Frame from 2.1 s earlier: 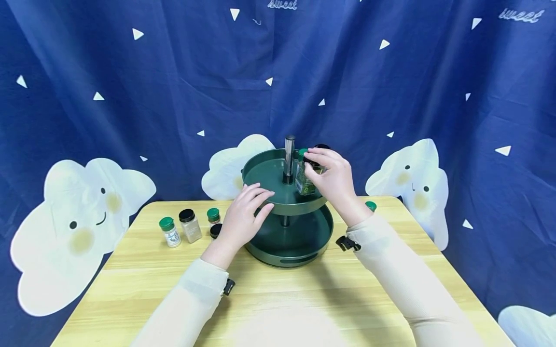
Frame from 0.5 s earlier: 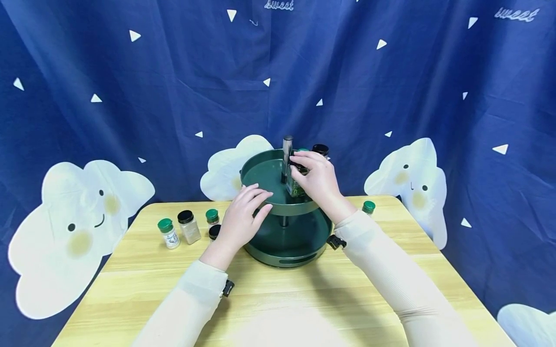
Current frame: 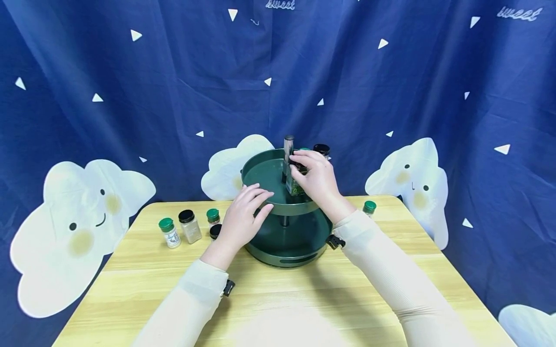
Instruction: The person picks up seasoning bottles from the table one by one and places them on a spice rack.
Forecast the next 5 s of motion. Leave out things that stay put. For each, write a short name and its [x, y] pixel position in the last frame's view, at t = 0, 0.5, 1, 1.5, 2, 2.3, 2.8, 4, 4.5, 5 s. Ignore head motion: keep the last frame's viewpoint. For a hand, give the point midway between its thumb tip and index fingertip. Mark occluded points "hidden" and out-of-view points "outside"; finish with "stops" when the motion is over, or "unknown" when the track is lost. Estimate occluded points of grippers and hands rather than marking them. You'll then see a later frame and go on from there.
right hand: [290, 160] [290, 161] [290, 161] [294, 162] [298, 166] [302, 168] [309, 170] [330, 183] [339, 192] [347, 197]

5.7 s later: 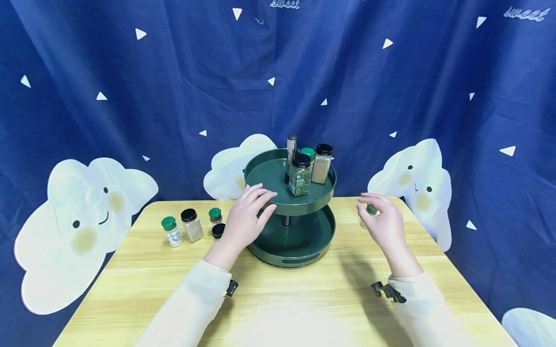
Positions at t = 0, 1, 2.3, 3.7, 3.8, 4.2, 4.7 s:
right hand: [358, 202] [369, 202] [371, 204] stops

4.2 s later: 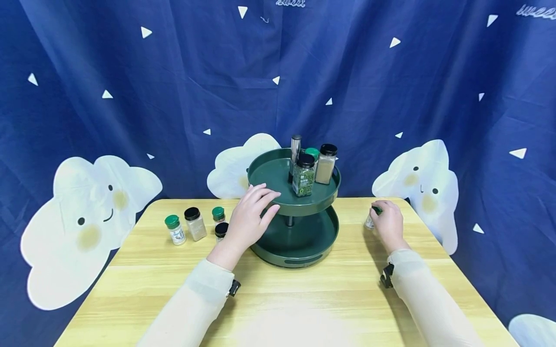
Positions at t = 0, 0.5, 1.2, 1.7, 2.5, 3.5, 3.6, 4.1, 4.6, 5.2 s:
small green-capped seasoning bottle: [372, 218] [372, 218] [373, 223] [373, 221] [372, 218] [367, 210] [366, 209] [363, 205] [362, 196] [357, 189]
right hand: [372, 207] [372, 208] [373, 209] [374, 208] [373, 202] [367, 193] [366, 193] [365, 188] [364, 179] [360, 171]

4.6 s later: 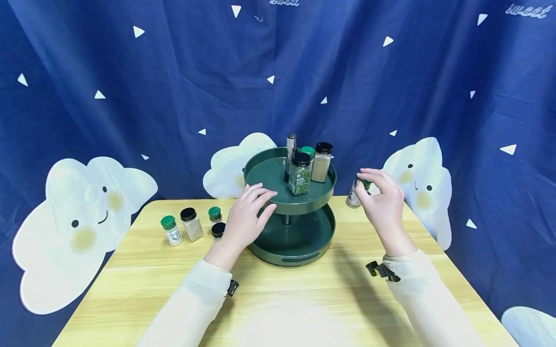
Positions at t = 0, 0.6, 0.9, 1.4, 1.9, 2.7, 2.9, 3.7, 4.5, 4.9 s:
small green-capped seasoning bottle: [357, 194] [353, 187] [350, 183] [343, 178] [332, 173] [323, 176] [322, 176] stops
right hand: [359, 177] [355, 169] [352, 165] [345, 158] [334, 154] [324, 156] [322, 157] [315, 160] stops

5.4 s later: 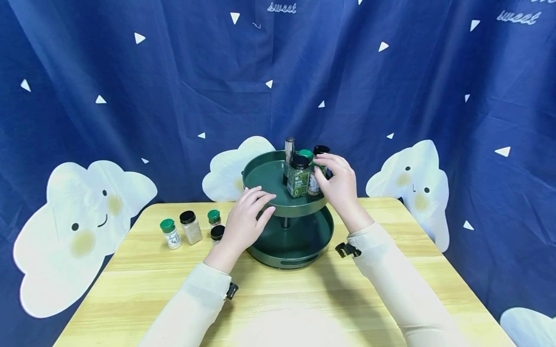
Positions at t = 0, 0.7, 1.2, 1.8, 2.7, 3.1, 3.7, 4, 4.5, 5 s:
right hand: [313, 163] [318, 168] [321, 176] [325, 186] [324, 207] [320, 217] [318, 225] [318, 228] [317, 234] [316, 243]

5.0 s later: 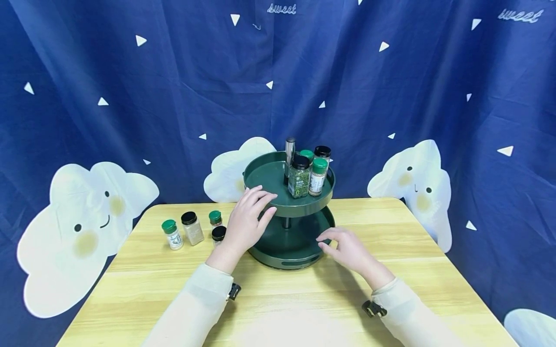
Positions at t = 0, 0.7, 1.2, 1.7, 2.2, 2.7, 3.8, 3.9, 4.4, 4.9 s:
left hand: [275, 203] [274, 203] [274, 203] [275, 203] [275, 201] [274, 200] [268, 204] [266, 204] [256, 209] [244, 214]
right hand: [317, 244] [317, 250] [317, 254] stops

